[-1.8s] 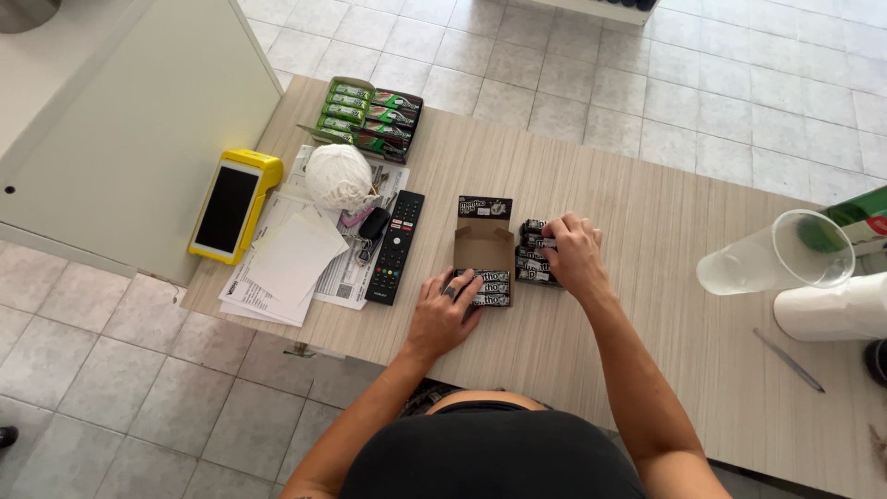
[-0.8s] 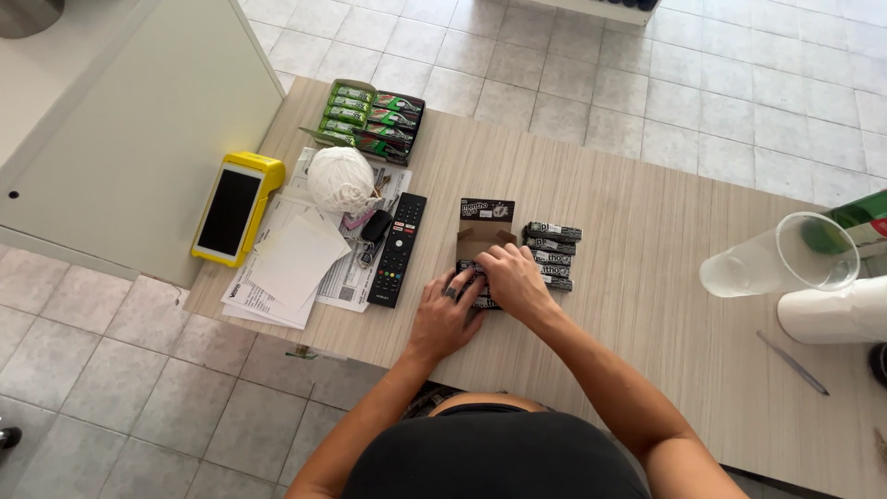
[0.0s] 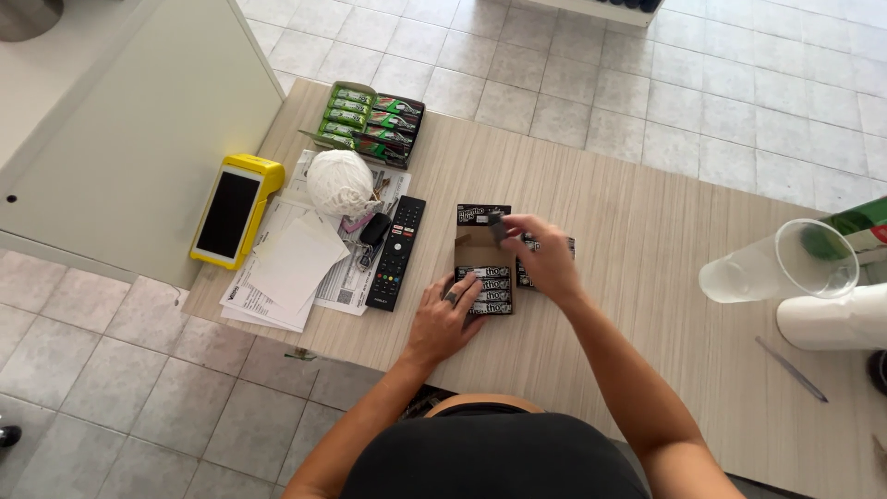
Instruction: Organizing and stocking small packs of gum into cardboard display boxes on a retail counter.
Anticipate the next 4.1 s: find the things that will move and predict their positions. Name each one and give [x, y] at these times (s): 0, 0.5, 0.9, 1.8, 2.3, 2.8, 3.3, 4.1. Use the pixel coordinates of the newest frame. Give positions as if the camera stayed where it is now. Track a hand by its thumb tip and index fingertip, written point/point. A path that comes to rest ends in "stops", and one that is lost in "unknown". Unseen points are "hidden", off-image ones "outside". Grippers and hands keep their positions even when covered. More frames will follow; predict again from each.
black gum pack: [507, 231] [480, 256] stops
black gum pack: hidden [551, 239] [544, 239] [523, 218] [480, 243] stops
black gum pack: [549, 249] [549, 249] [549, 249] [549, 249] [549, 249] [549, 249] [546, 247] [510, 265]
left hand: [486, 318]/[482, 283] [485, 315]/[481, 282] [485, 316]/[481, 283] [485, 315]/[482, 282] [485, 314]/[482, 281] [486, 314]/[481, 281] [486, 316]/[482, 282] [488, 319]/[462, 273]
right hand: [503, 241]/[502, 220] [490, 261]/[482, 259] [520, 234]/[511, 230] [525, 227]/[522, 215] [490, 245]/[475, 240] [489, 257]/[475, 245] [540, 251]/[541, 237] [515, 278]/[518, 262]

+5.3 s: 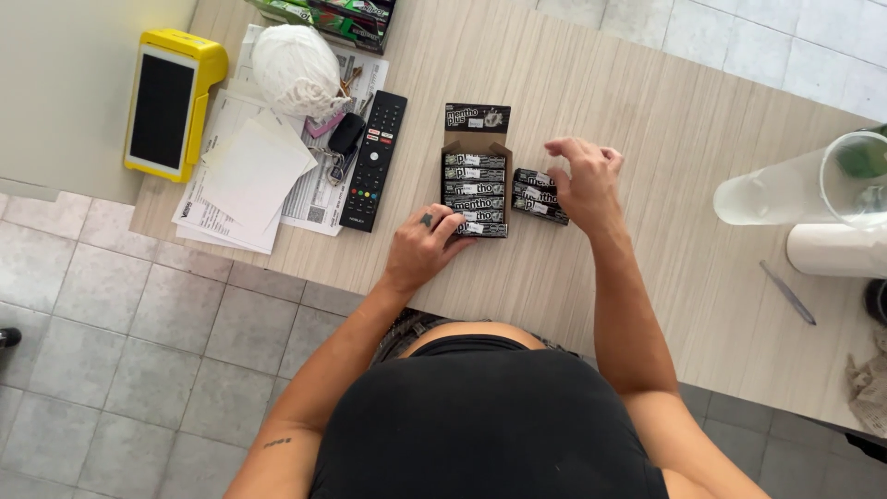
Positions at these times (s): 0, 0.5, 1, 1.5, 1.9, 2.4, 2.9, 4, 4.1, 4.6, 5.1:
black cardboard display box: [475, 183] [475, 183] [475, 183] [475, 183] [475, 183] [475, 183] [475, 183] [475, 183] [475, 183] [471, 195] [488, 207]
black gum pack: [538, 179] [553, 161] [480, 211] [478, 215] [478, 215] [478, 215] [478, 215] [478, 215] [478, 215] hidden hidden
black gum pack: [538, 194] [538, 194] [538, 194] [542, 193] [553, 168] [483, 176] [475, 202] [475, 202] [475, 202] hidden hidden
black gum pack: [539, 209] [539, 209] [539, 209] [539, 209] [539, 209] [532, 210] [527, 210] [474, 185] [474, 185] hidden hidden
left hand: [473, 238]/[462, 222] [473, 239]/[461, 214] [476, 238]/[462, 202] [473, 236]/[475, 209] [476, 239]/[454, 193] [477, 238]/[450, 187] [473, 237]/[458, 203] [459, 214]/[439, 172] [442, 181]/[428, 144] [434, 167]/[448, 164] [453, 259]/[461, 157]
right hand: [548, 176]/[547, 150] [551, 176]/[552, 157] [485, 209]/[479, 208] [550, 193]/[549, 182] [560, 174]/[563, 151] [500, 181]/[503, 163] [529, 206]/[526, 186] [517, 186]/[516, 156] [507, 199]/[521, 157] [436, 247]/[505, 158] [515, 254]/[498, 175]

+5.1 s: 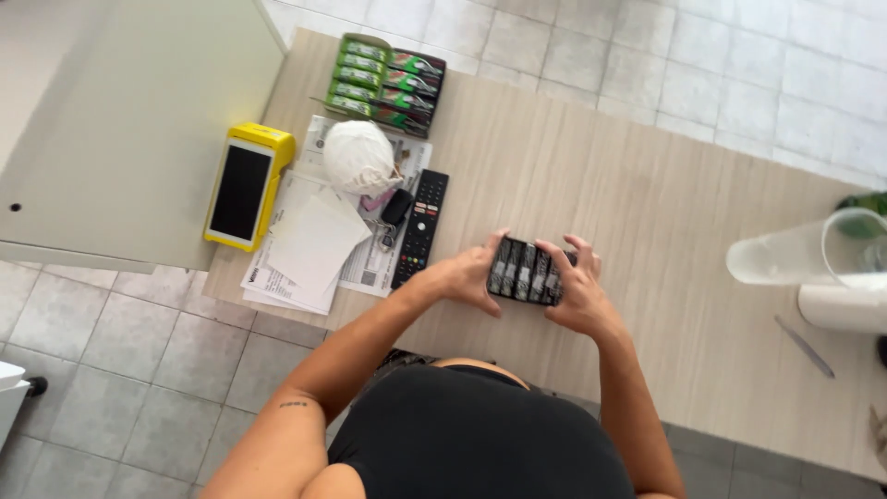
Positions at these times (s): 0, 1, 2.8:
black cardboard display box: [528, 272] [288, 18] [279, 48]
left hand: [502, 321]/[505, 229] [308, 67]/[237, 20] outside
right hand: [554, 315]/[537, 244] [507, 220]/[519, 172] [531, 267]/[539, 238]

